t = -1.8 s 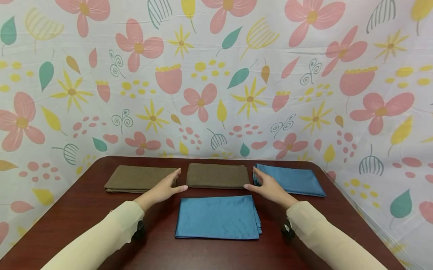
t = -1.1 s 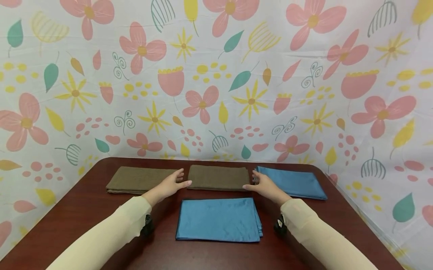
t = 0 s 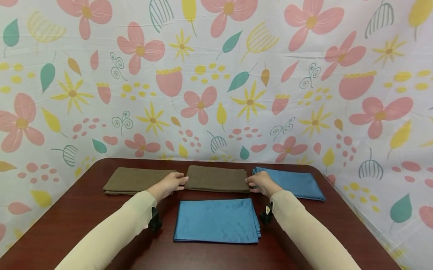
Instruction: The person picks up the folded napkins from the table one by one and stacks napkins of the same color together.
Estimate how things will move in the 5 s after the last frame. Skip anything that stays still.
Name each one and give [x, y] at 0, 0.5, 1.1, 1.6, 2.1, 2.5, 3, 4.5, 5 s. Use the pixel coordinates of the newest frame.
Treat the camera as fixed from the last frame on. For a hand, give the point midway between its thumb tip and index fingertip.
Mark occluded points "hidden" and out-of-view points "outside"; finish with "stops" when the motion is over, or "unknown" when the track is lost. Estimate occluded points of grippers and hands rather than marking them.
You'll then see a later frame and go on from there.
folded olive-brown napkin: [217, 178] [216, 181] [217, 182] [216, 182] [217, 181] [217, 177] [218, 174] [211, 165] [208, 164]
left hand: [193, 176] [193, 177] [195, 179] [194, 180] [194, 179] [194, 176] [195, 174] [186, 164] [182, 162]
right hand: [255, 178] [252, 178] [255, 180] [252, 180] [252, 178] [256, 175] [255, 174] [248, 166] [248, 165]

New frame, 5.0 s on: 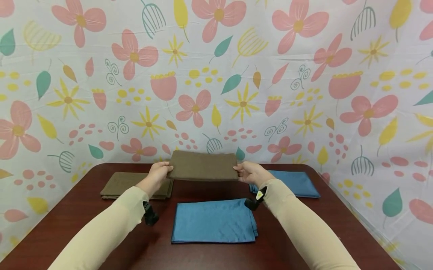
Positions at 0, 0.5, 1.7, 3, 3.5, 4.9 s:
folded olive-brown napkin: [204, 166] [199, 165] [188, 163] [169, 163] [164, 164] [144, 167]
left hand: [178, 165] [173, 165] [160, 162] [142, 161] [136, 162] [117, 166]
right hand: [243, 165] [238, 164] [226, 163] [209, 165] [204, 166] [185, 169]

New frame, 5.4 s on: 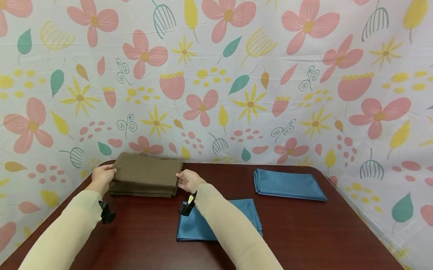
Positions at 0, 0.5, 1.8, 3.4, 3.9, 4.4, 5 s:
folded olive-brown napkin: [147, 170] [144, 175] [145, 178] stops
left hand: [121, 168] [118, 174] [120, 178] [117, 182] unknown
right hand: [186, 173] [182, 177] [185, 179] [205, 176] [213, 174] [220, 171] [226, 166]

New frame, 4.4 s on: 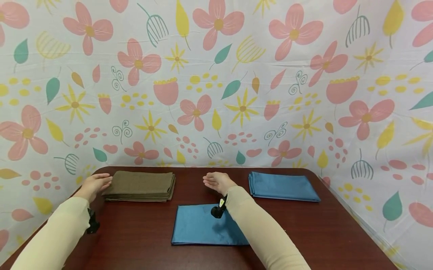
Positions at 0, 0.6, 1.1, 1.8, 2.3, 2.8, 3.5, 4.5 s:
left hand: [117, 177] [128, 169] [140, 167] [167, 162] [183, 163] [201, 165] [222, 172] [245, 173]
right hand: [215, 174] [220, 169] [227, 164] [235, 157] [246, 158] [257, 159] [268, 163] [289, 169]

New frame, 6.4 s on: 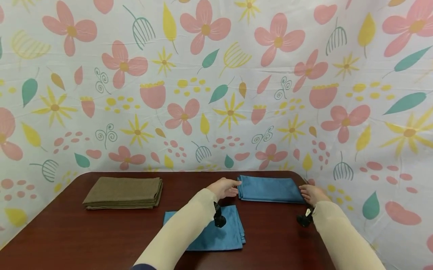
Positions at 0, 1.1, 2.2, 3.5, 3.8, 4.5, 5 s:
folded blue satin napkin: [270, 189] [267, 190] [264, 190] [254, 179] [249, 178] [236, 177] [228, 179]
left hand: [242, 182] [247, 184] [239, 185] [229, 175] [225, 174] [214, 172] [206, 173]
right hand: [308, 187] [306, 191] [302, 192] [292, 182] [288, 181] [275, 180] [268, 181]

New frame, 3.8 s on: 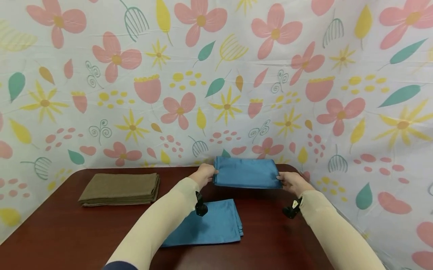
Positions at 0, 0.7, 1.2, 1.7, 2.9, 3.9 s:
folded blue satin napkin: [246, 173] [234, 172] [226, 174] [216, 177] [202, 198] hidden
left hand: [223, 169] [212, 168] [203, 168] [192, 175] [174, 197] unknown
right hand: [284, 175] [271, 173] [265, 175] [257, 177] [246, 196] unknown

